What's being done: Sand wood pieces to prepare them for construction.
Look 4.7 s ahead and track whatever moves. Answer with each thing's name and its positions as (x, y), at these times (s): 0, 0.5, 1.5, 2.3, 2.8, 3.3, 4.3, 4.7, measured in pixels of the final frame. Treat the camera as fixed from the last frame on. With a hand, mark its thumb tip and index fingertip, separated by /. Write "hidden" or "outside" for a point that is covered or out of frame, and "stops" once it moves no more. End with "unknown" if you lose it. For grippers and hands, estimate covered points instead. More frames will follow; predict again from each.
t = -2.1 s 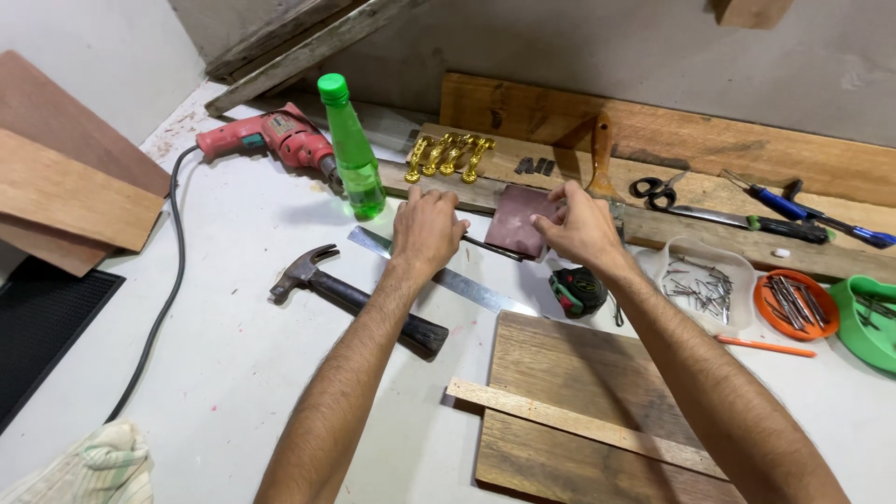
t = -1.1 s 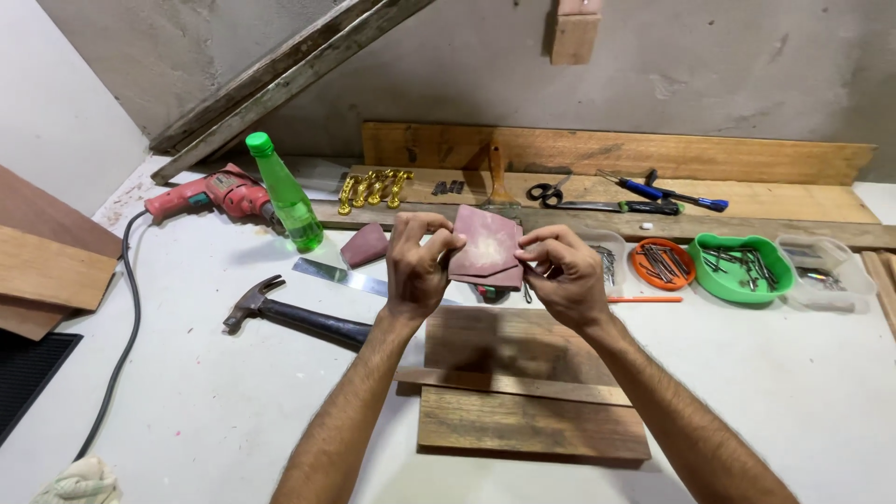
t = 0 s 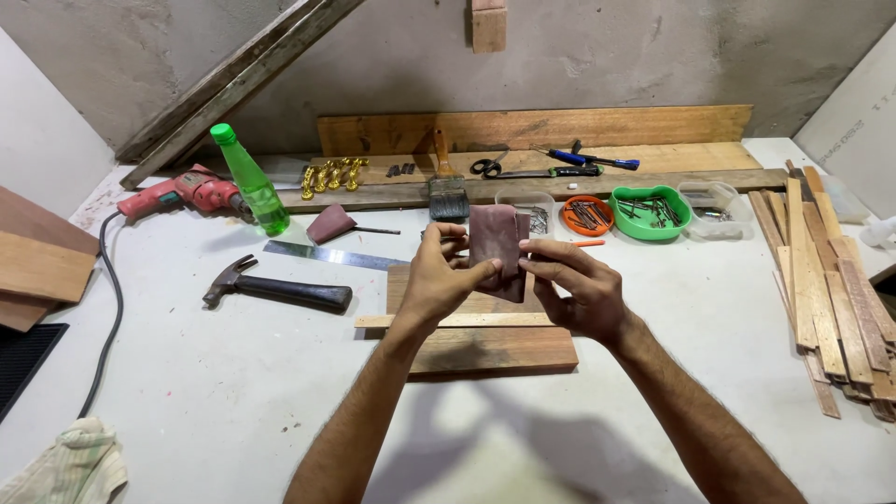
maroon sandpaper sheet with printed back: (497, 249) (488, 250) (479, 237) (497, 238) (503, 245) (497, 253) (476, 243) (483, 252)
left hand: (500, 263)/(464, 232) (461, 258)/(467, 231) (384, 248)/(426, 228) (436, 253)/(421, 246) (457, 237)/(450, 243) (445, 239)/(464, 232) (473, 242)/(465, 242) (451, 239)/(470, 229)
right hand: (533, 275)/(524, 263) (532, 269)/(529, 257) (562, 230)/(537, 219) (568, 232)/(544, 219) (556, 238)/(531, 229) (542, 246)/(514, 240) (484, 273)/(478, 259) (496, 273)/(488, 269)

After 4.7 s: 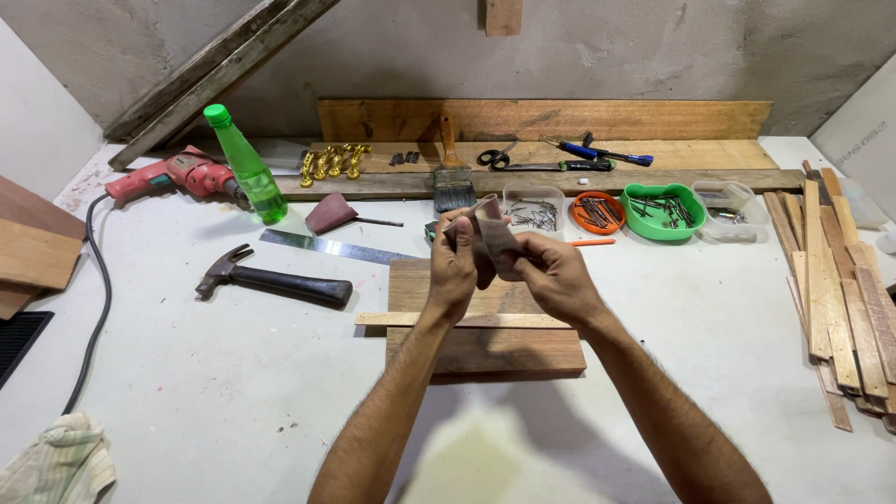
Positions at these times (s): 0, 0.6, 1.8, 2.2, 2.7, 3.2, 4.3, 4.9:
maroon sandpaper sheet with printed back: (493, 237) (511, 238) (504, 239) (493, 243) (486, 258) (594, 248) (607, 240) (514, 234)
left hand: (461, 222)/(479, 213) (473, 231)/(449, 219) (483, 240)/(498, 225) (470, 226)/(482, 224) (446, 221)/(483, 250) (581, 210)/(578, 229) (575, 182)/(587, 225) (464, 195)/(496, 230)
right hand: (506, 260)/(497, 254) (541, 236)/(529, 227) (515, 226)/(537, 228) (507, 229)/(504, 236) (495, 254)/(490, 269) (624, 222)/(602, 215) (654, 203)/(609, 222) (557, 188)/(534, 230)

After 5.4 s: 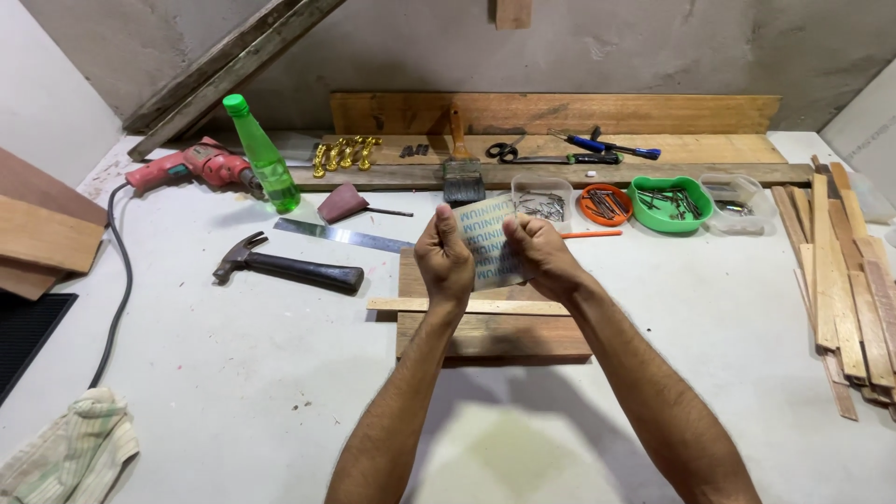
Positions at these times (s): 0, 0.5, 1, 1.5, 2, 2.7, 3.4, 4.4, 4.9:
maroon sandpaper sheet with printed back: (487, 242) (488, 266) (478, 271) (501, 272) (478, 291) (464, 291) (445, 281) (488, 316) (442, 279)
thin light wood strip: (490, 307) (490, 307) (479, 299) (488, 302) (468, 279) (455, 281) (475, 299) (469, 291) (472, 298)
left hand: (443, 211)/(468, 237) (485, 284)/(467, 208) (450, 294)/(440, 257) (445, 293)/(453, 283) (473, 295)/(457, 268) (457, 321)/(448, 282) (444, 338)/(421, 249) (444, 304)/(421, 252) (420, 261)/(421, 252)
right hand: (510, 217)/(488, 233) (494, 272)/(486, 259) (507, 273)/(474, 259) (534, 285)/(499, 264) (507, 312)/(464, 279) (474, 321)/(460, 283) (472, 295)/(442, 270) (521, 329)/(481, 307) (471, 288)/(433, 266)

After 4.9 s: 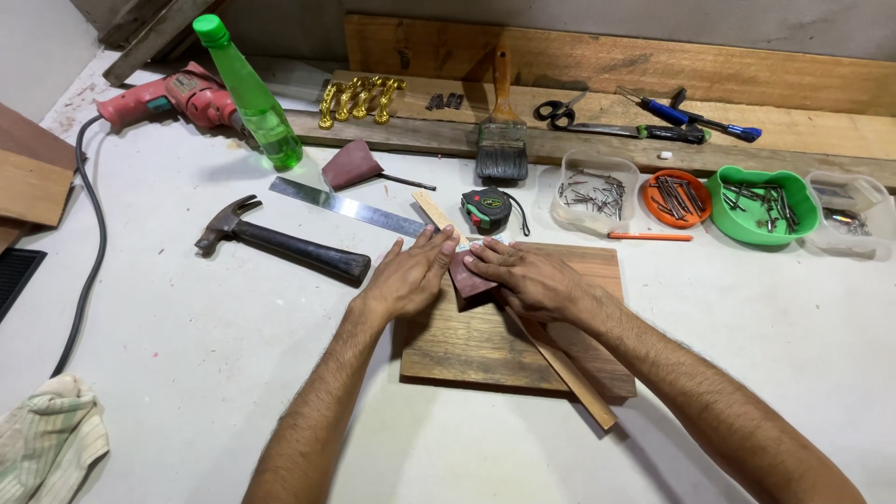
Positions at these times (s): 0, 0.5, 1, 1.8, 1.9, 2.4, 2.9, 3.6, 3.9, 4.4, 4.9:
maroon sandpaper sheet with printed back: (475, 272) (546, 328) (678, 316) (741, 321) (741, 320) (726, 298) (713, 339) stops
thin light wood strip: (511, 304) (514, 306) (514, 304) (514, 304) (514, 304) (514, 304) (506, 311) (524, 272) (550, 273) (699, 300) (744, 336)
left hand: (452, 252)/(451, 234) (469, 253)/(456, 234) (658, 313)/(659, 280) (722, 302)/(718, 286) (722, 304)/(716, 283) (654, 274)/(644, 249) (485, 283)/(472, 253) (479, 286)/(476, 265) (494, 275)/(481, 266) (643, 290)/(633, 275) (691, 298)/(694, 288)
right hand: (508, 287)/(466, 257) (572, 367)/(538, 322) (705, 301)/(692, 297) (768, 322)/(777, 307) (772, 320)/(787, 301) (734, 291)/(773, 256) (529, 314)/(549, 291) (565, 291)/(561, 272) (592, 293)/(590, 273) (733, 328)/(723, 300) (776, 359)/(772, 337)

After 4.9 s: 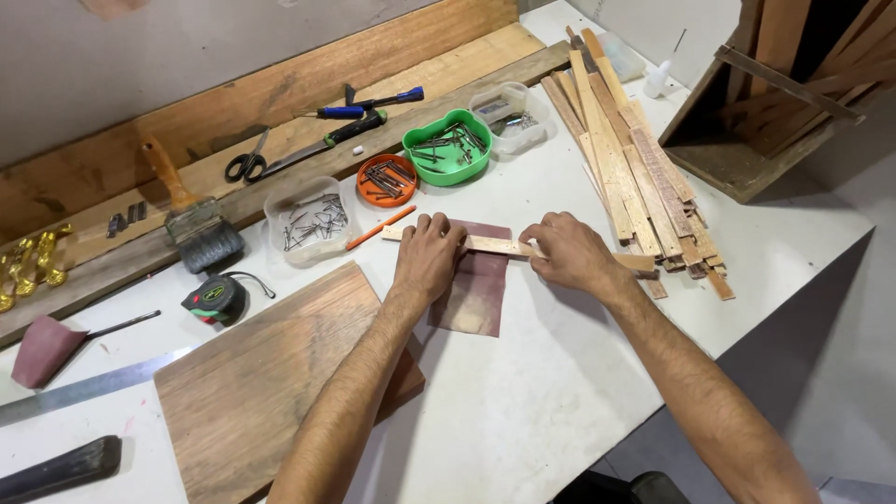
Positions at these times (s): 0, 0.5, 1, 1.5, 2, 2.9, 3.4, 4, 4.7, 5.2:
claw hammer with black handle: (21, 484) (21, 484) (21, 484) (21, 484) outside stops
wide paintbrush with wooden handle: (188, 210) (188, 210) (188, 210) (188, 210) (188, 210) (188, 210) (188, 210) (218, 184) (235, 207) (229, 214)
black and green tape measure: (216, 300) (216, 300) (216, 300) (216, 300) (216, 300) (216, 300) (216, 300) (216, 300) (216, 300) (237, 289)
left hand: (459, 247)/(457, 237) (424, 250)/(414, 228) (239, 337)/(217, 320) (101, 471)/(70, 449) (7, 490)/outside (92, 401)/(57, 380) (228, 261)/(201, 242) (224, 223)/(196, 202) (219, 226)/(207, 215) (202, 264)/(186, 246)
right hand: (536, 257)/(526, 241) (488, 258)/(482, 231) (307, 323)/(293, 293) (134, 452)/(94, 423) (46, 483)/(12, 466) (157, 362)/(145, 336) (258, 231)/(273, 195) (249, 202)/(254, 176) (273, 153)/(269, 151) (250, 296)/(235, 254)

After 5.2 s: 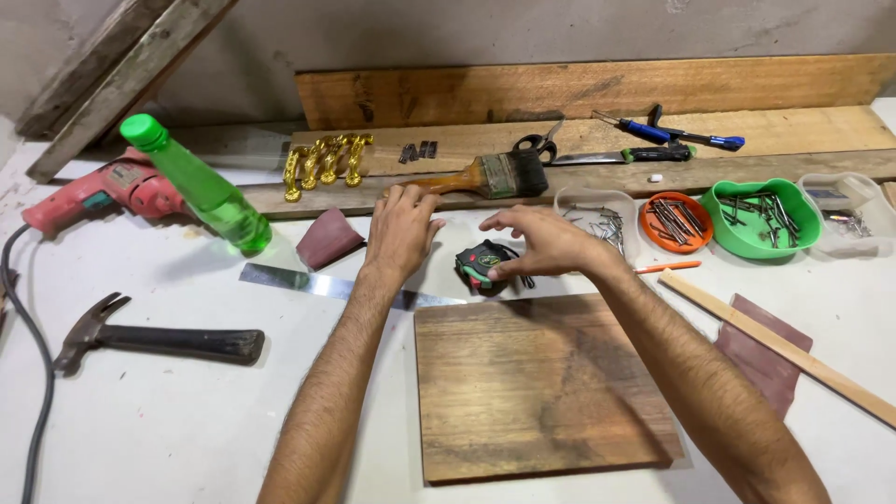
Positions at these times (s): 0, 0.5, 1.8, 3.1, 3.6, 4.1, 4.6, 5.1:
black and green tape measure: (484, 267) (424, 281) (265, 421) stops
wide brown wooden board: (539, 385) (539, 385) (545, 385) (582, 385) (566, 378) (451, 380) (380, 390) (379, 384)
steel ruler: (346, 290) (346, 290) (346, 290) (346, 290) (302, 322) (230, 340) (205, 341) (205, 341)
left hand: (444, 223)/(438, 199) (387, 316)/(365, 257) (454, 455)/(455, 321) (511, 373)/(459, 353) (450, 381)/(417, 323) (341, 405)/(320, 357) (267, 423)/(257, 375) (431, 391)/(415, 340)
right hand: (491, 280)/(484, 228) (421, 317)/(418, 259) (509, 359)/(512, 302) (644, 373)/(692, 333) (631, 368)/(678, 333) (504, 354)/(547, 315) (434, 361)/(474, 311) (478, 378)/(500, 326)

